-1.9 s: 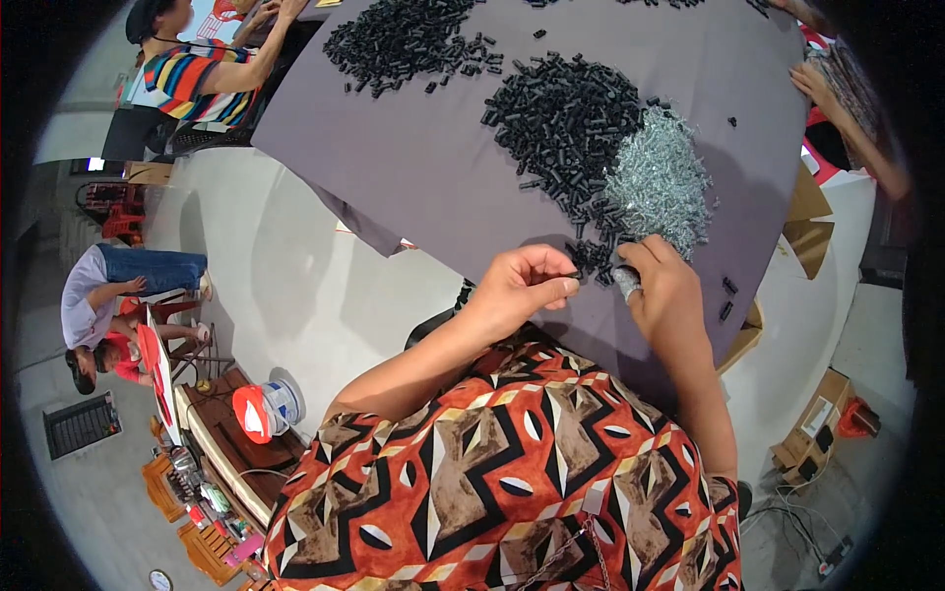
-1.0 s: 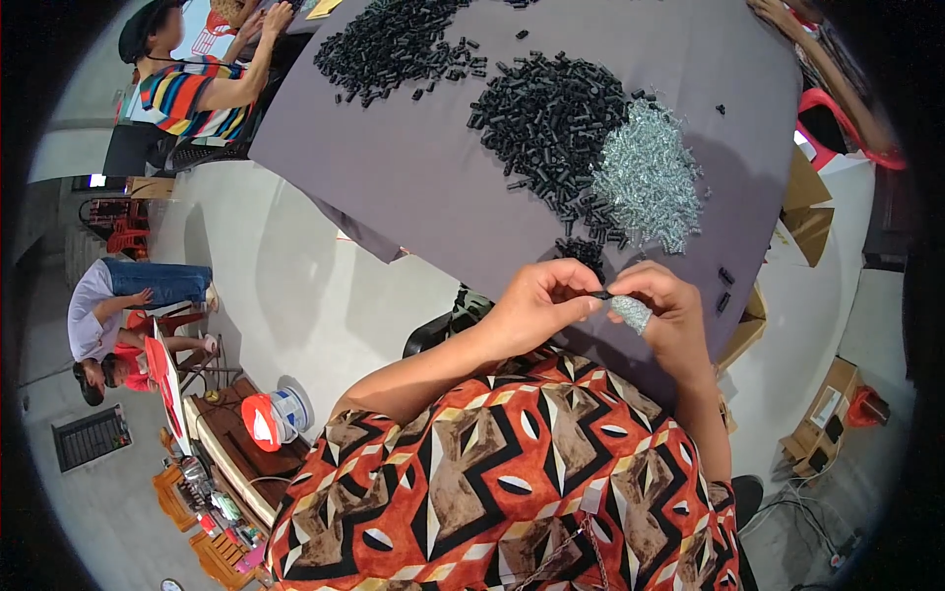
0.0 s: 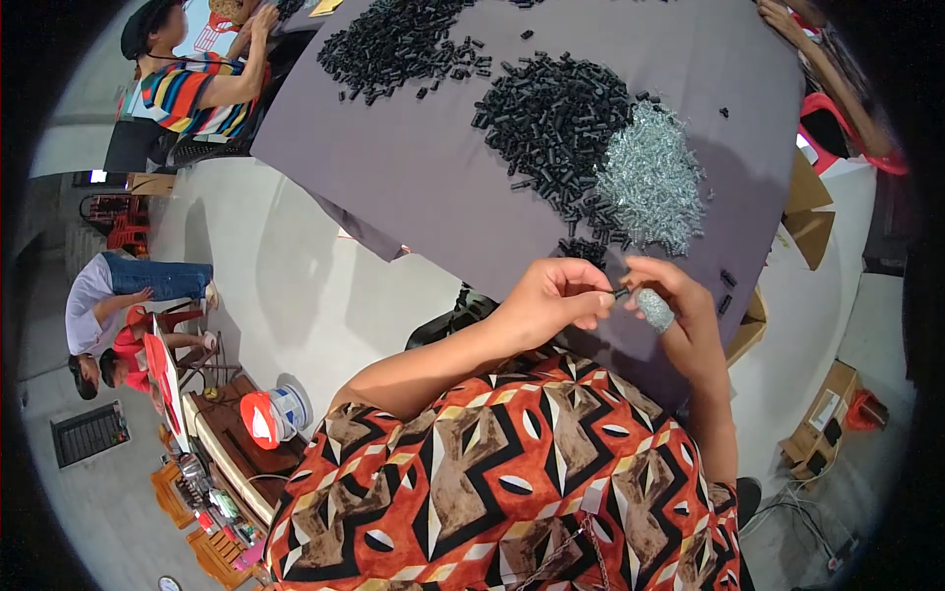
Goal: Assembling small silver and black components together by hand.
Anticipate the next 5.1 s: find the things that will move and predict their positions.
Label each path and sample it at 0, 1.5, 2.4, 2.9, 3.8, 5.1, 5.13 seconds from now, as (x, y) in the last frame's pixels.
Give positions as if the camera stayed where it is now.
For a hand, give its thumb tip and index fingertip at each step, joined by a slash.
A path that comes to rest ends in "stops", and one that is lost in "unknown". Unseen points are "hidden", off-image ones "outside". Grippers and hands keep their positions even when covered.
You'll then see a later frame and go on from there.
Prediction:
left hand: (606, 297)/(610, 297) (623, 289)/(631, 293) (625, 288)/(643, 303) (618, 297)/(638, 306) (554, 257)/(551, 246) (589, 283)/(596, 273) (588, 284)/(594, 273)
right hand: (639, 308)/(633, 264) (636, 312)/(624, 265) (618, 311)/(624, 270) (620, 319)/(624, 274) (711, 295)/(721, 259) (663, 277)/(661, 266) (663, 278)/(661, 267)

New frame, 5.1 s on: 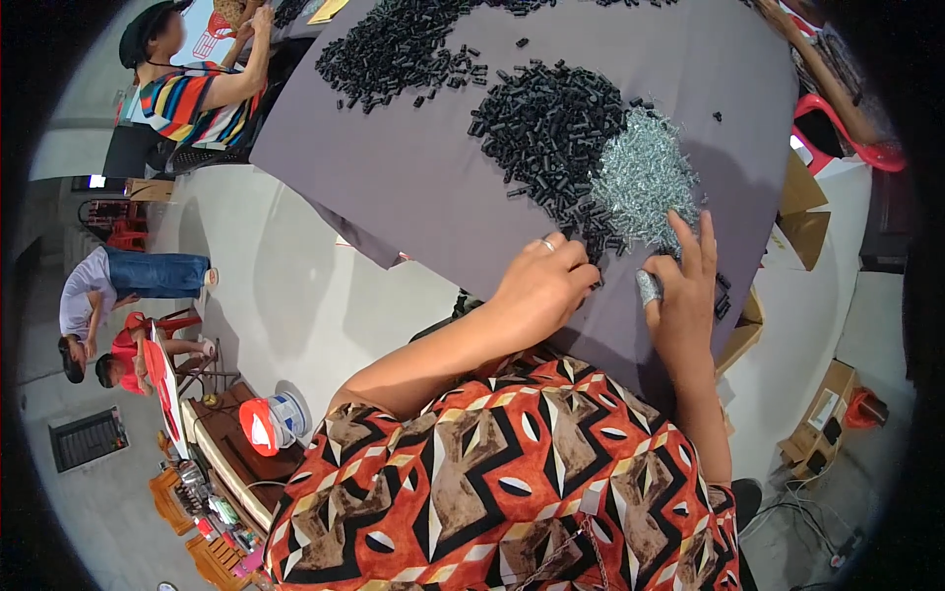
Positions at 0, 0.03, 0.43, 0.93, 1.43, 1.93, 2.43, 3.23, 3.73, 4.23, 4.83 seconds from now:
left hand: (585, 288)/(592, 277) (584, 289)/(590, 278) (576, 292)/(582, 281) (584, 282)/(588, 271) (581, 282)/(592, 280) (617, 254)/(614, 242) (594, 251)/(593, 246) (534, 186)/(527, 171) (520, 176)/(509, 158) (547, 218)/(543, 198) (582, 260)/(592, 251)
right hand: (659, 281)/(656, 270) (658, 282)/(656, 271) (656, 298)/(652, 282) (659, 307)/(655, 281) (639, 307)/(631, 285) (639, 313)/(635, 290) (645, 309)/(645, 283) (652, 306)/(647, 280) stops

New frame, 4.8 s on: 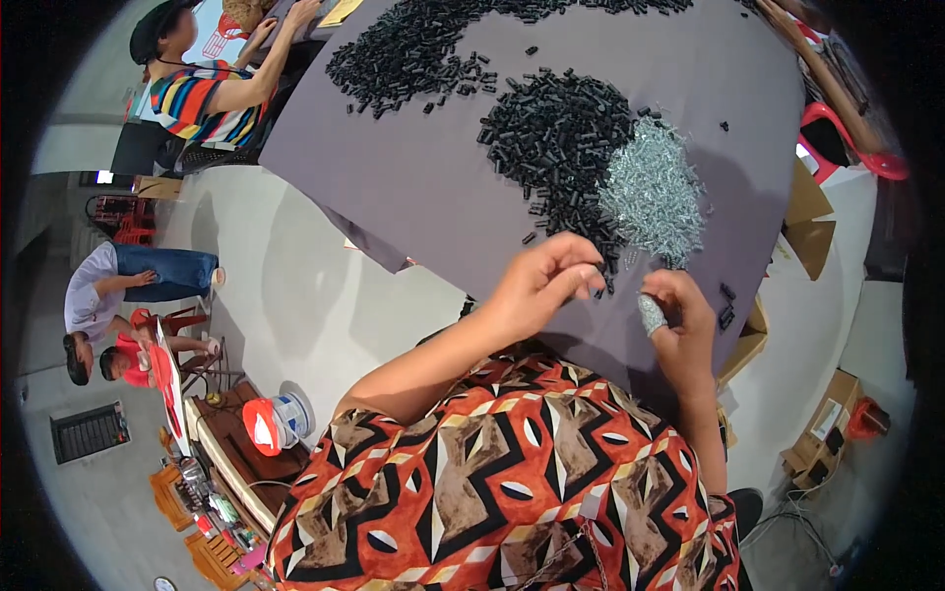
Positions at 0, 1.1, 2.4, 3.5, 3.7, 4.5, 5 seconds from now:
small black plastic sleeve: (598, 291) (616, 321) hidden hidden hidden hidden hidden
small black plastic sleeve: hidden hidden (601, 310) (618, 319) stops
left hand: (587, 269)/(597, 260) (606, 329)/(613, 321) (592, 314)/(600, 315) (605, 325)/(613, 328) (605, 328)/(613, 332) (608, 333)/(609, 326) (614, 331)/(616, 339)
right hand: (652, 313)/(652, 284) (639, 336)/(637, 314) (632, 323)/(629, 305) (624, 319)/(630, 307) (625, 323)/(630, 309) (627, 324)/(629, 311) (631, 332)/(634, 323)

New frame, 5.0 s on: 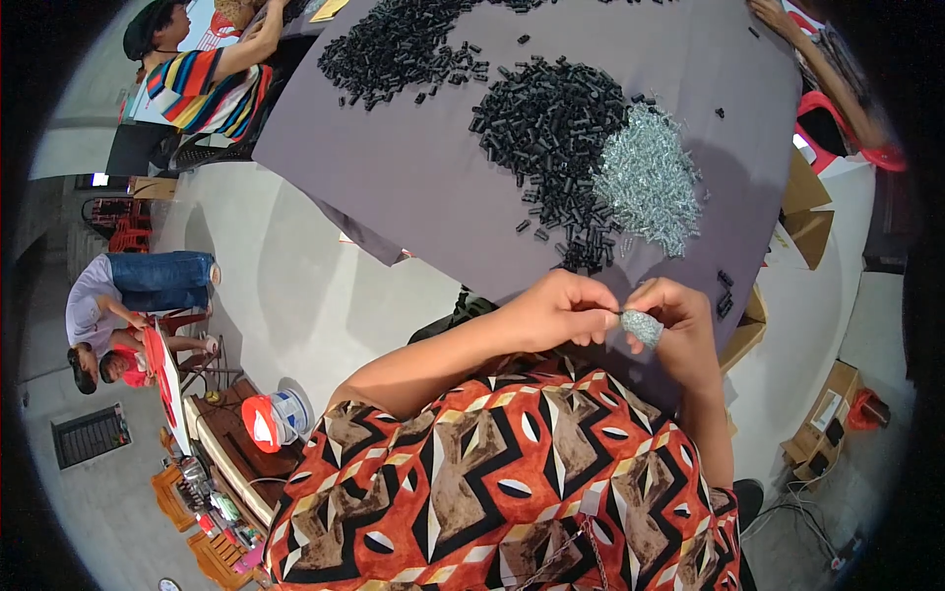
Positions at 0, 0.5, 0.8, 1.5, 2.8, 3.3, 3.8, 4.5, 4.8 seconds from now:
small black plastic sleeve: (619, 313) (623, 295) (624, 306) (615, 318) (618, 318) (625, 315) hidden hidden hidden
left hand: (611, 320)/(613, 328) (611, 298)/(616, 311) (614, 307)/(620, 317) (607, 312)/(614, 323) (606, 312)/(621, 320) (605, 303)/(616, 310) (533, 245)/(533, 230) (527, 247)/(529, 233) (542, 255)/(550, 237)
right hand: (628, 321)/(631, 311) (640, 312)/(636, 270) (635, 310)/(627, 288) (635, 319)/(622, 297) (604, 336)/(612, 292) (627, 323)/(629, 288) (658, 291)/(657, 259) (649, 275)/(641, 252) (652, 289)/(643, 261)

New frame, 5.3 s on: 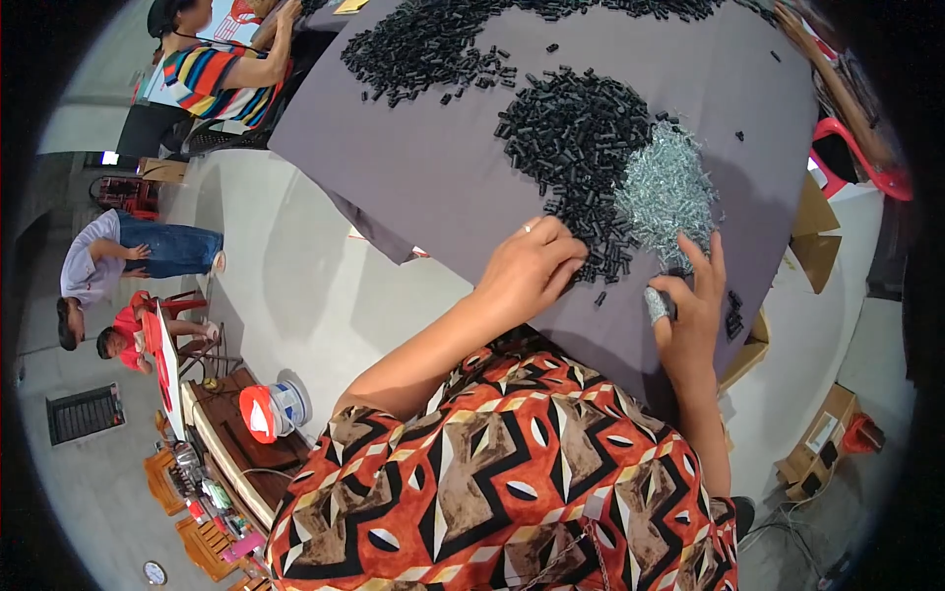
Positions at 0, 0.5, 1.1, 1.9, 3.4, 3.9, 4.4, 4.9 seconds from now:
small black plastic sleeve: hidden hidden (625, 293) (621, 304) (589, 308) (588, 303) (598, 306) (623, 311)
left hand: (573, 266)/(579, 257) (598, 258)/(605, 247) (618, 294)/(626, 286) (617, 309)/(629, 303) (577, 309)/(582, 303) (579, 307)/(586, 302) (591, 309)/(597, 306) (612, 311)/(621, 310)
right hand: (667, 303)/(662, 286) (670, 312)/(671, 288) (653, 312)/(659, 293) (637, 333)/(640, 318) (610, 318)/(602, 306) (627, 321)/(617, 298) (641, 324)/(634, 296) (650, 312)/(641, 300)

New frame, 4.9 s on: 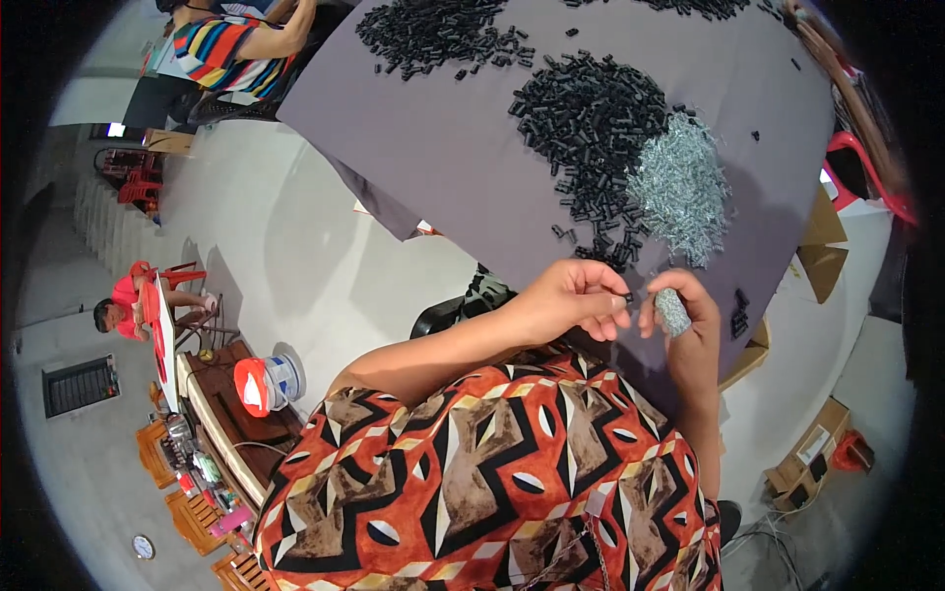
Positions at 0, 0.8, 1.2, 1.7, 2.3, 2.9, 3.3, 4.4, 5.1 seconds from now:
small black plastic sleeve: (629, 298) (629, 305) (635, 299) (648, 303) (649, 322) hidden hidden hidden hidden
left hand: (618, 297)/(627, 297) (621, 314)/(624, 303) (626, 306)/(633, 296) (634, 307)/(641, 303) (634, 321)/(641, 324) (631, 320)/(644, 320) (627, 315)/(635, 323) (628, 311)/(643, 320) (621, 314)/(633, 320)
right hand: (657, 301)/(648, 288) (644, 321)/(638, 303) (646, 313)/(644, 294) (633, 316)/(645, 270) (616, 328)/(629, 284) (625, 326)/(644, 273) (639, 320)/(645, 296) (619, 328)/(635, 287) (631, 333)/(638, 294)

